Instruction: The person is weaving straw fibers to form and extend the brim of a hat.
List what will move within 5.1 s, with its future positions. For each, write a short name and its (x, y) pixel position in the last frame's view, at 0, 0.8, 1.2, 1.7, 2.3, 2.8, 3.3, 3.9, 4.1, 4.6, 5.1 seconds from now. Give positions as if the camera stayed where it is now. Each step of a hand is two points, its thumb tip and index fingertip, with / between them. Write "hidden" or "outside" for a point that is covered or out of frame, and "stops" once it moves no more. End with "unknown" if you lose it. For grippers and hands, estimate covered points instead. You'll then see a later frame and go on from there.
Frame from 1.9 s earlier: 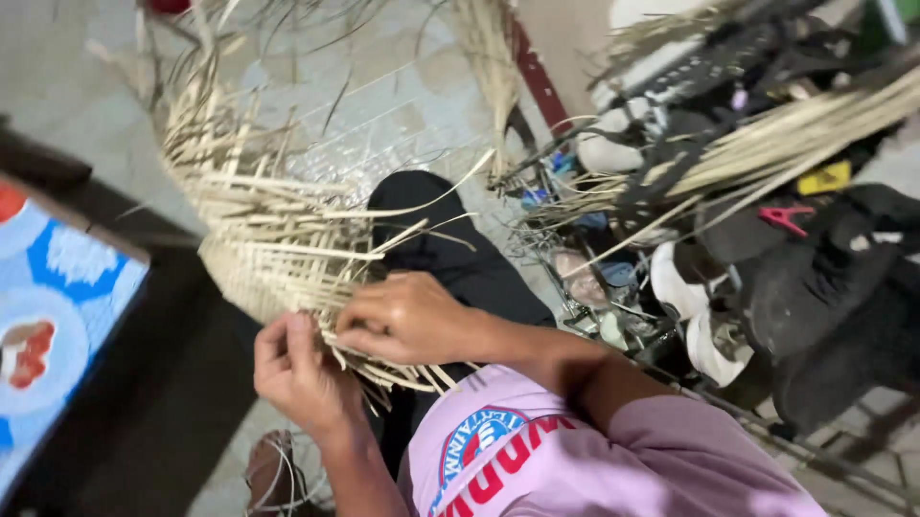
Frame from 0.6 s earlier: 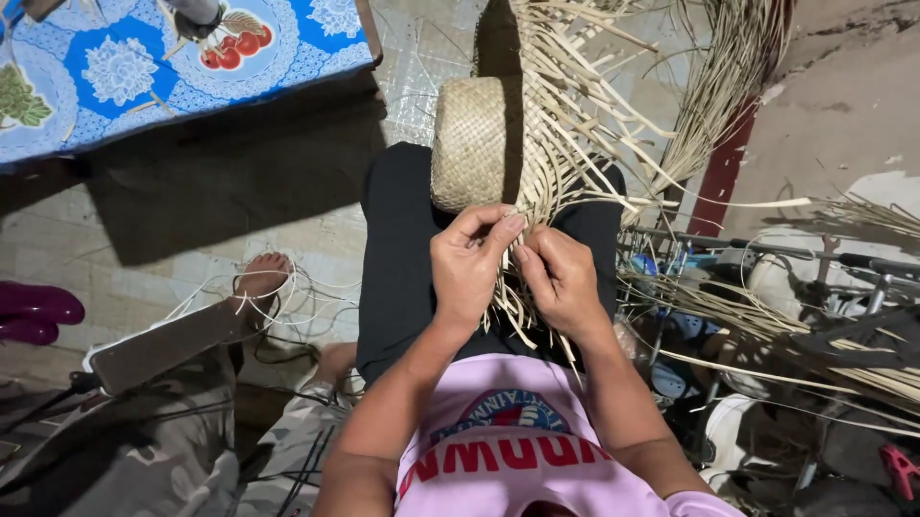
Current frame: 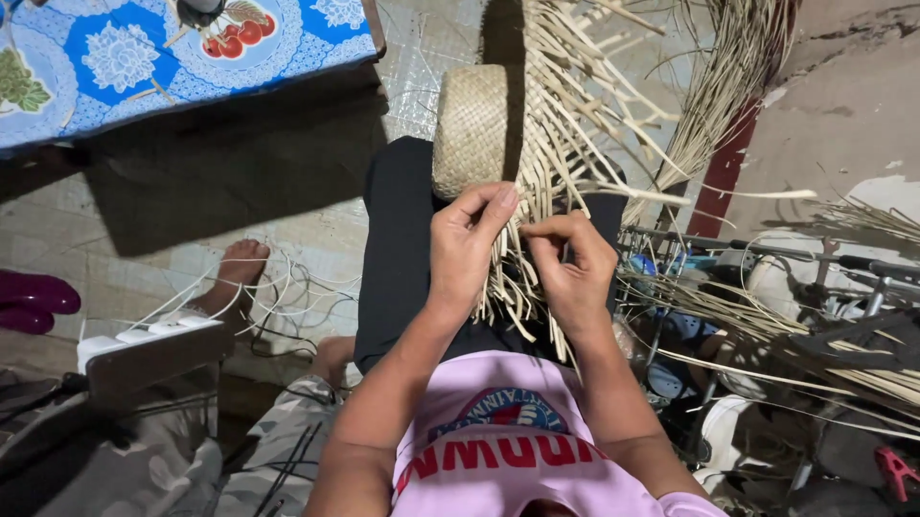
partly woven straw hat: (520, 122) (530, 133) (526, 130) (536, 127) (524, 129) (539, 125) (539, 129) (541, 120) (534, 125) (541, 126) (524, 129)
left hand: (513, 193)/(520, 191) (529, 228)/(522, 207) (528, 221)/(523, 207) (515, 201)/(521, 219) (514, 222)/(514, 190) (542, 251)/(540, 244) (540, 228)/(533, 219) (545, 217)/(544, 220) (534, 211)/(538, 219) (539, 232)/(542, 213) (536, 227)/(527, 212)
right hand: (525, 228)/(530, 231) (532, 241)/(533, 253) (526, 248)/(530, 263) (528, 241)/(534, 243) (517, 244)/(524, 249) (541, 266)/(545, 277) (529, 254)/(535, 269) (550, 244)/(557, 250) (553, 240)/(547, 242) (530, 249)/(547, 260) (521, 252)/(534, 272)

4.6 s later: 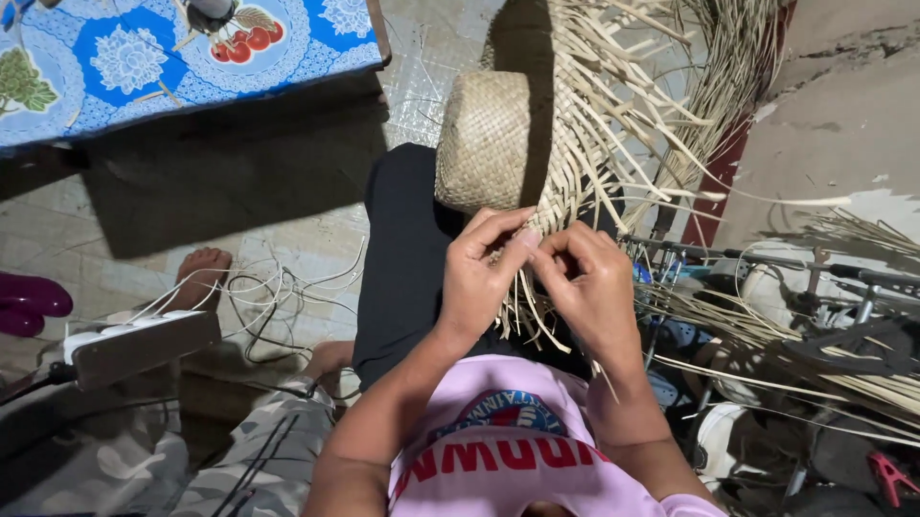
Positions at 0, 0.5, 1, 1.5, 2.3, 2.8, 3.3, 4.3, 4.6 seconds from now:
partly woven straw hat: (538, 132) (522, 134) (531, 132) (523, 132) (523, 134) (532, 131) (534, 134) (587, 119) (609, 117)
left hand: (535, 235)/(538, 216) (533, 230)/(524, 215) (511, 206)/(521, 218) (506, 222)/(519, 204) (531, 225)/(528, 216) (507, 206)/(526, 190) (530, 230)/(527, 205) (573, 214)/(576, 208) (575, 226)/(576, 222)
right hand: (526, 251)/(543, 262) (518, 254)/(530, 274) (525, 249)/(536, 256) (519, 250)/(528, 249) (523, 257)/(531, 275) (537, 236)/(544, 237) (531, 241)/(533, 244) (569, 248)/(567, 266) (565, 272)/(567, 292)

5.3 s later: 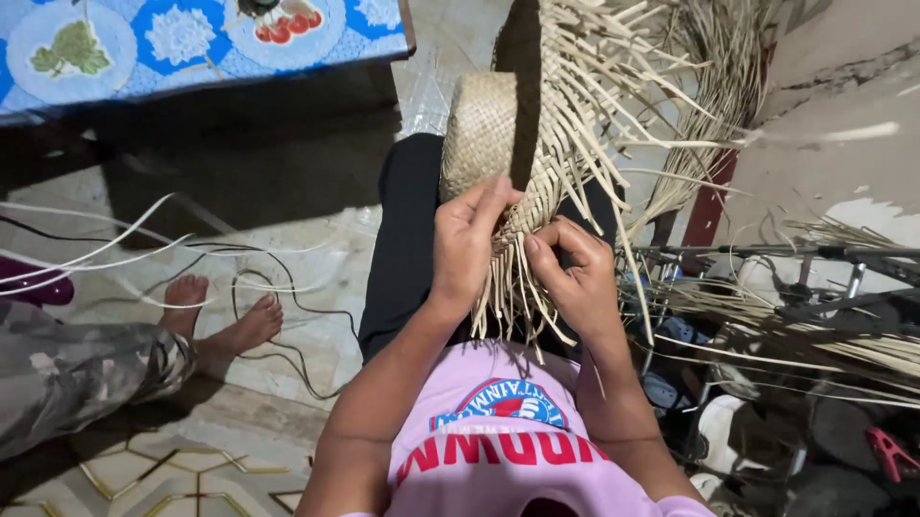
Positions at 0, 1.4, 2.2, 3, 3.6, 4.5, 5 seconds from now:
partly woven straw hat: (529, 132) (543, 137) (536, 130) (557, 138) (551, 136) (561, 142) (556, 143)
left hand: (507, 182)/(524, 204) (529, 222)/(526, 217) (504, 201)/(525, 195) (538, 230)/(532, 205) (528, 213)/(528, 217) (538, 233)/(538, 228) (547, 242)/(542, 229)
right hand: (530, 239)/(532, 259) (519, 250)/(527, 264) (540, 247)/(531, 242) (525, 249)/(530, 266) (530, 252)/(534, 269) (581, 223)/(596, 206) (579, 240)/(589, 237)

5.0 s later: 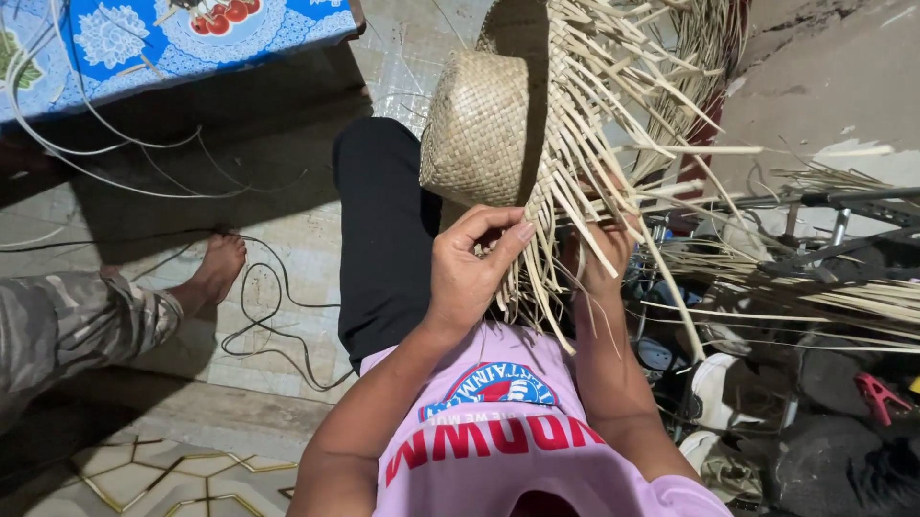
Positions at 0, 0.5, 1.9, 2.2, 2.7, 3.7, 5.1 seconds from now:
partly woven straw hat: (535, 126) (529, 130) (519, 123) (502, 122) (507, 125) (503, 122) (492, 121)
left hand: (532, 230)/(526, 218) (539, 237)/(532, 224) (482, 203)/(495, 169) (505, 219)/(502, 196) (517, 230)/(513, 210) (507, 204)/(511, 206) (515, 202)/(512, 201)
right hand: (567, 223)/(577, 219) (586, 211)/(599, 192) (511, 253)/(519, 249) (508, 234)/(510, 239) (520, 242)/(519, 244) (516, 241)/(522, 238) (511, 238)/(519, 253)

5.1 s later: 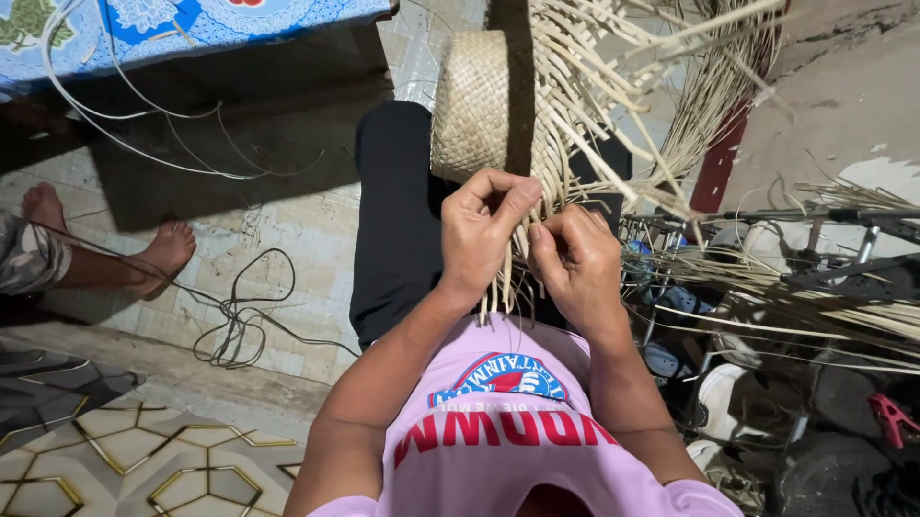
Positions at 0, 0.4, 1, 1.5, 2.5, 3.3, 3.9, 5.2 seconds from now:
partly woven straw hat: (523, 103) (528, 104) (538, 101) (544, 100) (546, 99) (547, 102) (548, 100) (533, 104)
left hand: (540, 188)/(537, 187) (515, 165)/(528, 183) (541, 199)/(534, 181) (551, 202)/(545, 188) (517, 171)/(538, 181) (540, 203)/(534, 199) (536, 182)/(539, 194) (526, 203)/(525, 202)
right hand: (534, 225)/(540, 241) (536, 220)/(530, 219) (535, 215)/(533, 226) (546, 219)/(546, 228) (545, 220)/(544, 217) (528, 224)/(539, 239) (527, 229)/(540, 247) (540, 243)/(520, 256)

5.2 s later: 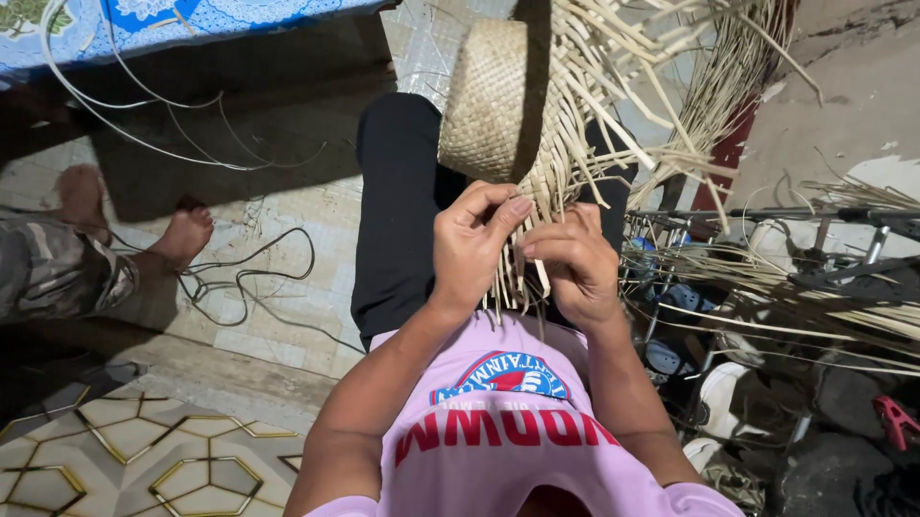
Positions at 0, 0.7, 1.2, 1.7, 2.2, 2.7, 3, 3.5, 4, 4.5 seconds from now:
partly woven straw hat: (538, 101) (559, 83) (550, 96) (549, 93) (557, 99) (588, 91) (640, 87) (576, 97) (577, 106) (574, 106)
left hand: (529, 201)/(529, 200) (541, 187)/(538, 173) (524, 181)/(534, 162) (550, 205)/(541, 158) (552, 204)/(541, 164) (577, 182)/(577, 161) (604, 199)/(606, 176) (547, 205)/(545, 185) (553, 215)/(551, 193) (561, 215)/(555, 196)
right hand: (542, 241)/(523, 254) (534, 235)/(531, 236) (530, 220)/(547, 214) (542, 216)/(547, 218) (531, 225)/(542, 239) (549, 219)/(557, 228) (607, 227)/(621, 225) (682, 166)/(685, 166) (610, 209)/(638, 154) (622, 218)/(645, 175)

